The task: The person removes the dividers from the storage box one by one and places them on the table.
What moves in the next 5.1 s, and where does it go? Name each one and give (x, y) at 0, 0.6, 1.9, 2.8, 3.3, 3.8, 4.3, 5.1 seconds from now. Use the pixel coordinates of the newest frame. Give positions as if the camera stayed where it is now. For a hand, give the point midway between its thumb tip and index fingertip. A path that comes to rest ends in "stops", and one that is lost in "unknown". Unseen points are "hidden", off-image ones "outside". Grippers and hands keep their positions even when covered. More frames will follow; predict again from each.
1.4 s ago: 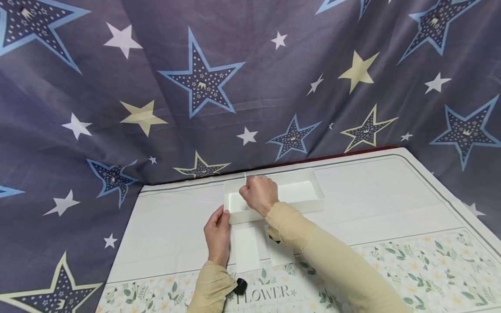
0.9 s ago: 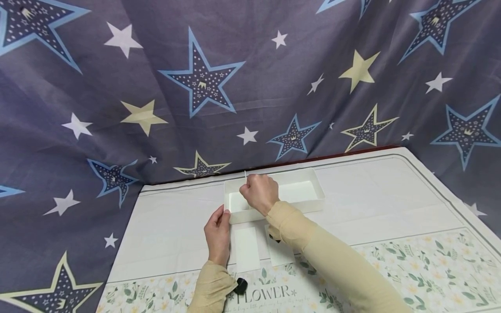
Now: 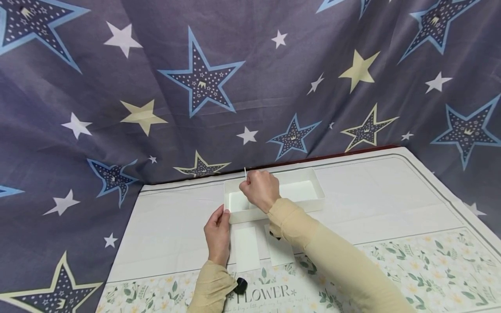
white plastic divider: (247, 182) (246, 181) (248, 188) (255, 198) (259, 204) (265, 208) (271, 214) (281, 221)
right hand: (244, 186) (244, 185) (248, 185) (258, 192) (263, 197) (270, 200) (274, 205) (284, 214)

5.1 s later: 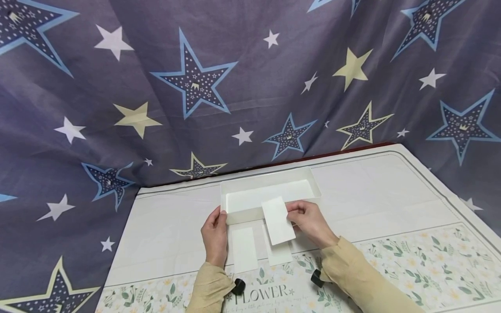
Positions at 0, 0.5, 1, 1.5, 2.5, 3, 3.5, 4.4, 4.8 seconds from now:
white plastic divider: (278, 221) (285, 225) (292, 226) (298, 228) (307, 235) stops
right hand: (280, 214) (287, 218) (294, 219) (300, 221) (308, 226) (311, 226) stops

